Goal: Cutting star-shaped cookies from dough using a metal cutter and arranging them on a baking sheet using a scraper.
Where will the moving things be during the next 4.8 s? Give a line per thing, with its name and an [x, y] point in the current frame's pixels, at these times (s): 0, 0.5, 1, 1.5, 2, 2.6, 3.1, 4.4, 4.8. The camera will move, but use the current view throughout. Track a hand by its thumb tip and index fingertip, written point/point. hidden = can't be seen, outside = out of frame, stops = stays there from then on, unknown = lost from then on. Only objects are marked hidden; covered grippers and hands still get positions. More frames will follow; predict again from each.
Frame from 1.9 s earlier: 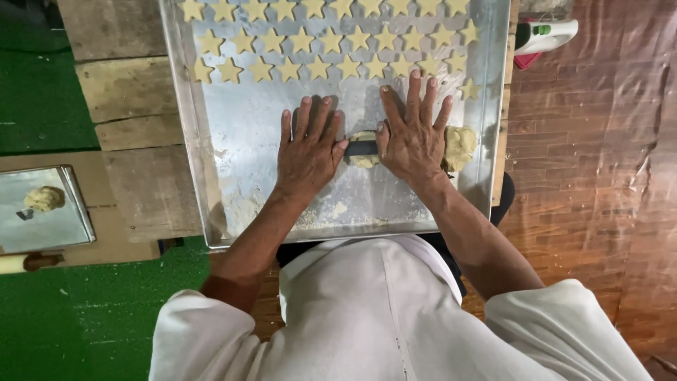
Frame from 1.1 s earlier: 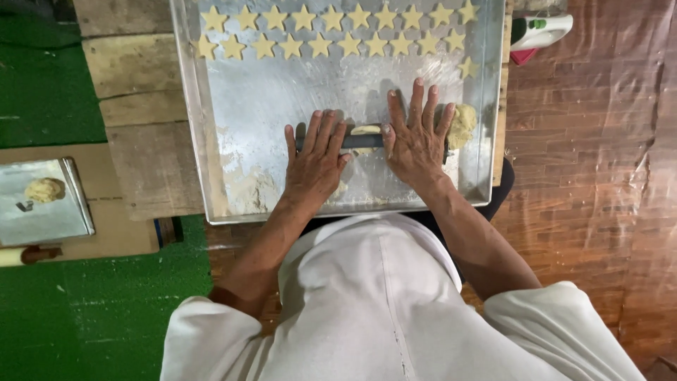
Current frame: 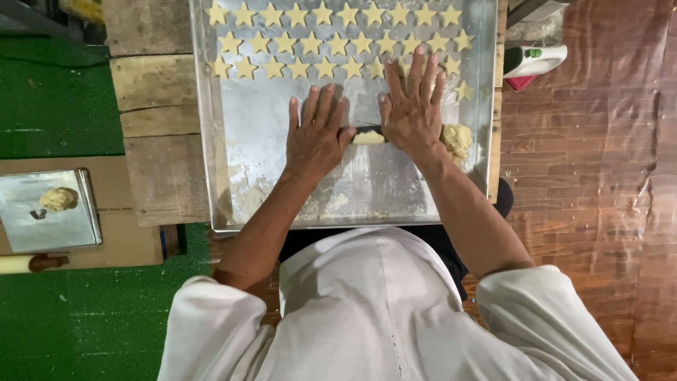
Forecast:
dark gray rolling pin: [368, 131] [367, 149] [368, 167] [368, 132] [369, 158] [449, 90] [399, 113] [358, 142] [356, 134]
left hand: [354, 130]/[343, 99] [360, 168]/[345, 126] [345, 200]/[346, 159] [351, 131]/[344, 94] [345, 181]/[345, 144] [375, 167]/[377, 155] [331, 147]/[329, 133] [324, 135]/[323, 102] [321, 119]/[315, 83]
right hand: [384, 95]/[392, 57] [385, 129]/[391, 100] [384, 166]/[395, 139] [383, 96]/[391, 55] [379, 169]/[387, 127] [448, 143]/[450, 134] [424, 146]/[427, 129] [381, 111]/[381, 73] [378, 90]/[379, 54]

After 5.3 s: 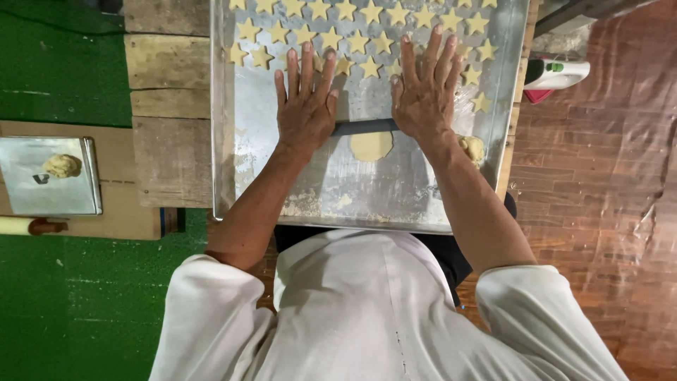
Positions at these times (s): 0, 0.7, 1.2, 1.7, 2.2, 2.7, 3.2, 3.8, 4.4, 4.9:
dark gray rolling pin: [367, 126] [372, 148] [373, 157] [372, 165] [366, 127] [368, 143] [374, 158] [379, 187] stops
left hand: [333, 91]/[331, 56] [343, 141]/[342, 114] [349, 157]/[342, 128] [349, 176]/[344, 146] [332, 87]/[323, 51] [338, 130]/[337, 98] [347, 161]/[342, 131] [364, 130]/[366, 113] [359, 140]/[363, 126] [364, 142]/[365, 130]
right hand: [397, 79]/[409, 37] [397, 125]/[400, 97] [397, 138]/[399, 110] [400, 156]/[402, 124] [394, 73]/[400, 35] [388, 109]/[397, 73] [394, 138]/[399, 104] [392, 136]/[392, 116] [377, 135]/[379, 136] [378, 155]/[383, 131]

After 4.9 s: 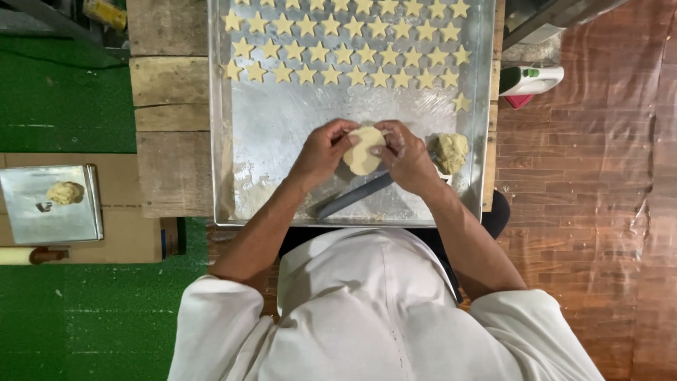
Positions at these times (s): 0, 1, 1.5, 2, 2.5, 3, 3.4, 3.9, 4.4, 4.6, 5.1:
dark gray rolling pin: [376, 184] [382, 180] [391, 189] [371, 188] stops
flat round piece of dough: [364, 150] [355, 138] stops
metal star cookie cutter: [444, 180] [444, 180] [440, 166] [383, 143] [383, 151] [376, 152] [363, 145] [352, 134] [353, 130] stops
left hand: [358, 139]/[358, 129] [342, 195]/[354, 180] [357, 200]/[365, 181] [370, 147]/[374, 134] [376, 146]/[378, 139] [371, 153]/[372, 144] [356, 147]/[359, 142] [336, 132]/[345, 122] [340, 124]/[343, 125] [342, 126]/[345, 123] [335, 127]/[340, 123]
right hand: [372, 151]/[374, 128] [436, 194]/[443, 188] [445, 177]/[444, 174] [387, 154]/[397, 134] [393, 153]/[388, 150] [379, 161]/[384, 146] [372, 155]/[372, 140] [369, 138]/[363, 131] [365, 132]/[363, 127] stops

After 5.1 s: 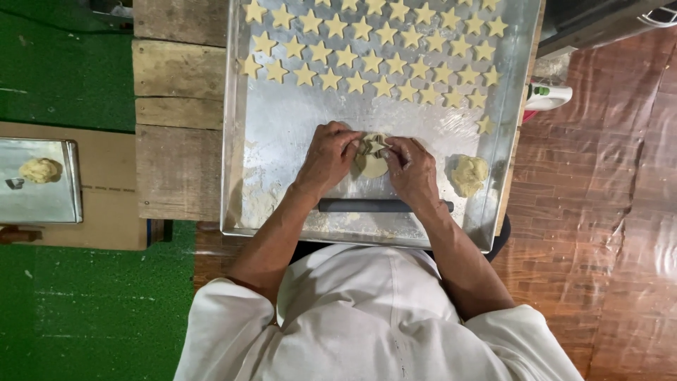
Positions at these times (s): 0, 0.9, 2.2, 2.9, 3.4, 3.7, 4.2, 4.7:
dark gray rolling pin: [383, 205] [380, 159] [381, 144] [386, 210] stops
metal star cookie cutter: [373, 145] [375, 148] [375, 148] [375, 148] [373, 148] [402, 140] [392, 156] [388, 156]
left hand: [357, 142]/[362, 137] [350, 164]/[346, 147] [353, 139]/[336, 138] [356, 202]/[349, 191] [353, 196]/[348, 188] stops
right hand: [387, 149]/[387, 141] [405, 168]/[410, 155] [400, 150]/[406, 145] [384, 173]/[392, 149] [375, 154]/[381, 145] [402, 153]/[410, 139] [400, 167]/[403, 151] [397, 167]/[401, 152]

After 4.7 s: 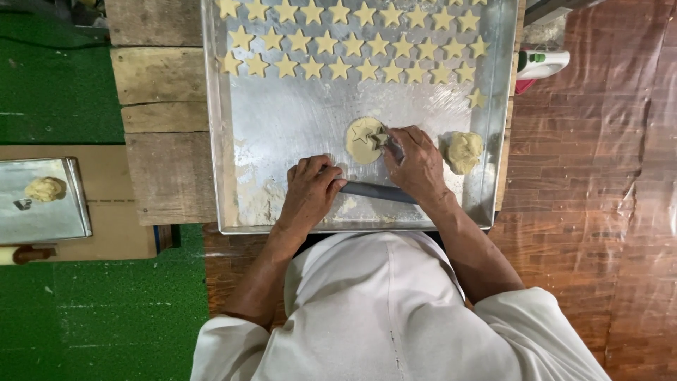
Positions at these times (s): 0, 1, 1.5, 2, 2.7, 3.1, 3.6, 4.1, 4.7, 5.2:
dark gray rolling pin: [379, 192] [378, 192] [379, 189] [376, 188] [376, 186] [379, 186] [382, 165] [383, 143] [384, 129] [382, 132]
left hand: [346, 180]/[339, 176] [347, 198]/[342, 182] [347, 194]/[344, 179] [349, 192]/[344, 178] [350, 191]/[345, 177] [349, 192]/[344, 178] [347, 173]/[342, 158] [351, 150]/[343, 135] [355, 125]/[333, 129] [350, 128]/[331, 131]
right hand: [387, 149]/[390, 133] [407, 204]/[411, 182] [396, 162]/[401, 139] [385, 149]/[389, 131] [385, 148]/[387, 132] [417, 168]/[415, 159] [414, 172]/[415, 159] [412, 149]/[413, 142] [418, 130]/[411, 128] [412, 138]/[413, 132]

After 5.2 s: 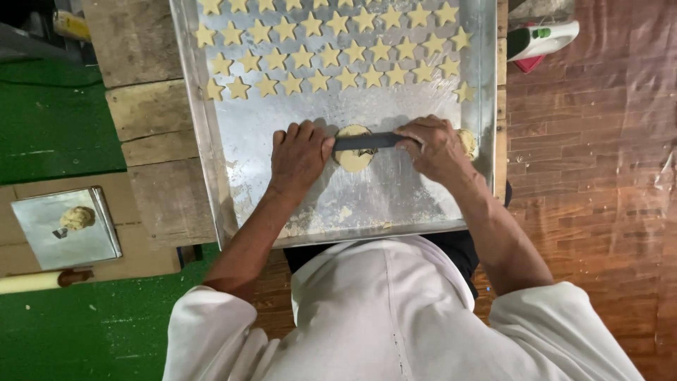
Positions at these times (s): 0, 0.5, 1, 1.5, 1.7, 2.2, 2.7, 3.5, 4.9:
dark gray rolling pin: [367, 141] [367, 145] [365, 192] [372, 216] stops
metal star cookie cutter: [366, 150] [366, 150] [366, 150] [364, 147] [398, 113] [359, 184] [358, 176] [354, 170] [353, 159]
left hand: [334, 140]/[318, 143] [337, 146]/[318, 138] [336, 195]/[324, 187] [335, 197]/[327, 193] [334, 197]/[327, 194] [354, 199]/[352, 179] [340, 184]/[349, 177] [342, 174]/[344, 171] [343, 167]/[341, 164]
right hand: [398, 142]/[399, 137] [399, 150]/[398, 141] [384, 167]/[383, 145] [372, 155]/[370, 143] [400, 129]/[399, 117] [365, 193]/[364, 178] [362, 186]/[364, 172] [367, 175]/[361, 171] [368, 166]/[363, 162]

